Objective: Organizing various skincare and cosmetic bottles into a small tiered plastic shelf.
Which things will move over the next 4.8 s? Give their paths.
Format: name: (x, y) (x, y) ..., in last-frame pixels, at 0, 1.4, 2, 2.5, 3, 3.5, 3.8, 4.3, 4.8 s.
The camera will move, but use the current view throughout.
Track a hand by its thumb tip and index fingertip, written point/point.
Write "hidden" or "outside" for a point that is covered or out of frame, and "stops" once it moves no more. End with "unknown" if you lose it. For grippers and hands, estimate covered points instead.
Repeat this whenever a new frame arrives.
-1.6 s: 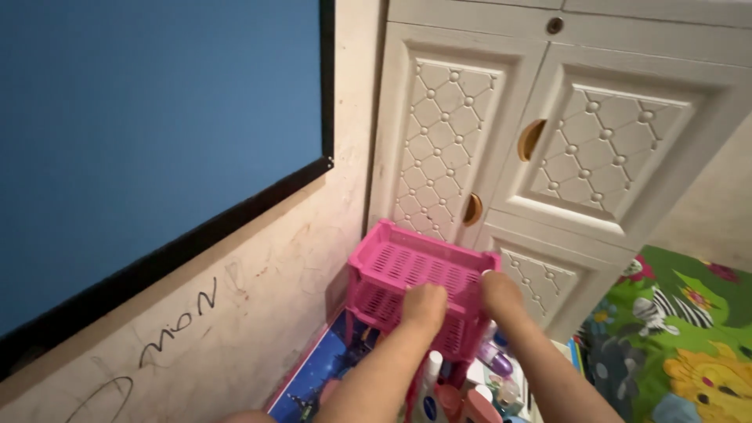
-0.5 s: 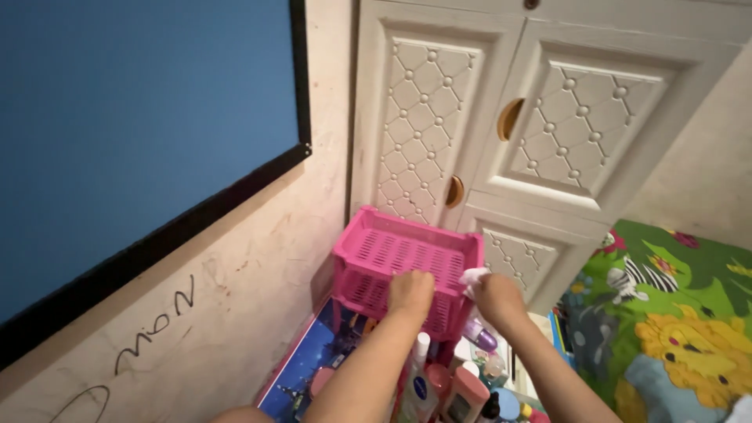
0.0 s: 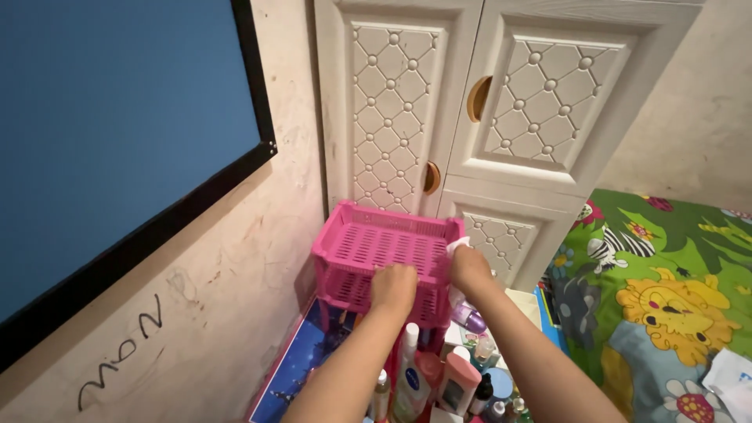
white wet wipe: (457, 247) (454, 249) (445, 270) (400, 272) (393, 265) (400, 268) (418, 245) (380, 246) (350, 229)
left hand: (413, 278)/(407, 280) (323, 252)/(309, 250) (328, 254)/(312, 248) (329, 256)/(312, 248) (328, 254)/(313, 245) stops
right hand: (457, 267)/(459, 262) (450, 261)/(458, 261) (417, 280)/(424, 260) (389, 290)/(379, 266) (374, 280)/(371, 263) (415, 278)/(407, 266) (425, 233)/(421, 228) (390, 262)/(393, 259) (352, 251)/(347, 236)

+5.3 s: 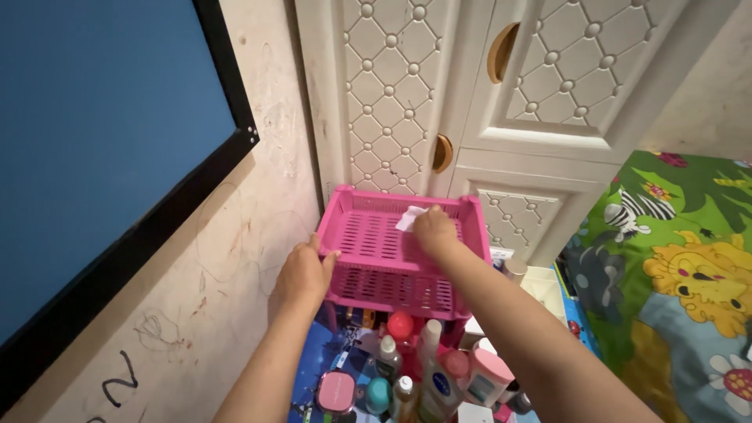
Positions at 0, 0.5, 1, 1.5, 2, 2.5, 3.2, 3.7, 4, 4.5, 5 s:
white wet wipe: (410, 219) (425, 236) (415, 251) (333, 239) (340, 224) (343, 211) (342, 241) (337, 248) (370, 250) (413, 236) (419, 241)
right hand: (423, 224)/(426, 223) (435, 239)/(438, 239) (432, 259)/(433, 253) (344, 256)/(336, 253) (343, 254)/(345, 248) (345, 226)/(345, 216) (360, 244)/(347, 239) (361, 252)/(346, 256) (395, 258)/(387, 261) (417, 220)/(406, 232) (431, 239)/(428, 226)

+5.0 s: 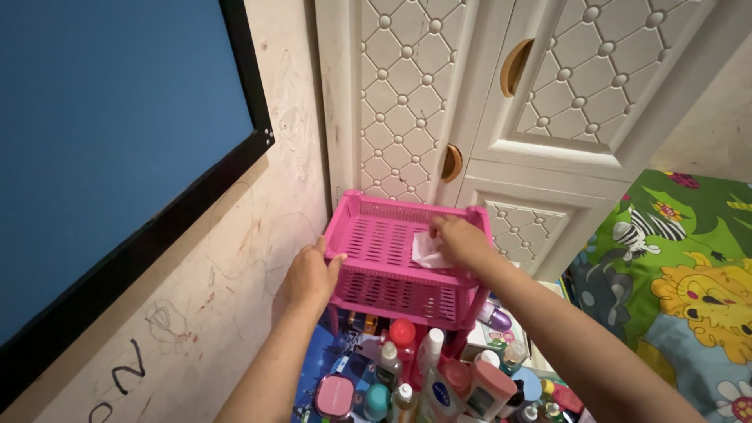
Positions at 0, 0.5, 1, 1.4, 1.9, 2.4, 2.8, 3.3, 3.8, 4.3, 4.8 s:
white wet wipe: (427, 249) (428, 237) (389, 247) (412, 246) (403, 260) (359, 239) (317, 234) (324, 207) (329, 197) (365, 193) (404, 211)
left hand: (342, 258)/(322, 238) (342, 259)/(322, 239) (342, 258)/(322, 240) (341, 258)/(322, 240) (341, 260)/(322, 240) (344, 258)/(325, 240) (340, 259)/(321, 248) (341, 256)/(319, 250) stops
right hand: (438, 248)/(436, 235) (426, 245)/(433, 249) (399, 257)/(397, 248) (425, 253)/(423, 250) (422, 262)/(413, 259) (380, 243)/(368, 238) (336, 246)/(326, 237) (336, 209)/(339, 211) (343, 199)/(342, 197) (377, 199)/(378, 199) (420, 210)/(419, 207)

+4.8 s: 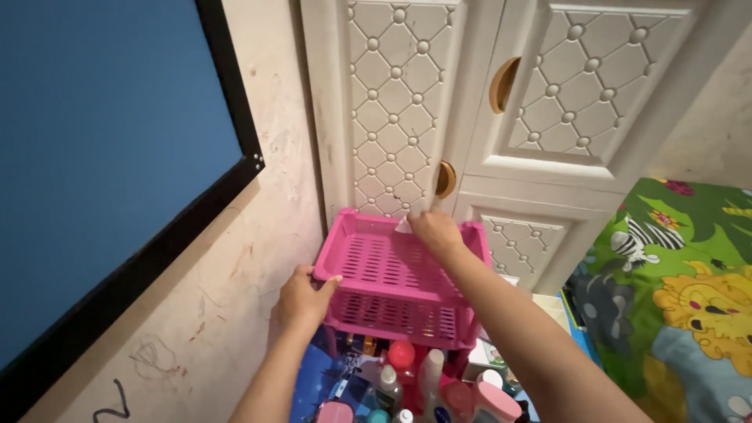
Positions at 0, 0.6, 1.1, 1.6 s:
white wet wipe: (404, 226) (462, 239) (474, 274) (475, 283)
right hand: (422, 225)/(420, 222) (479, 236)/(473, 234) (497, 277)/(484, 270) (497, 297)/(488, 288)

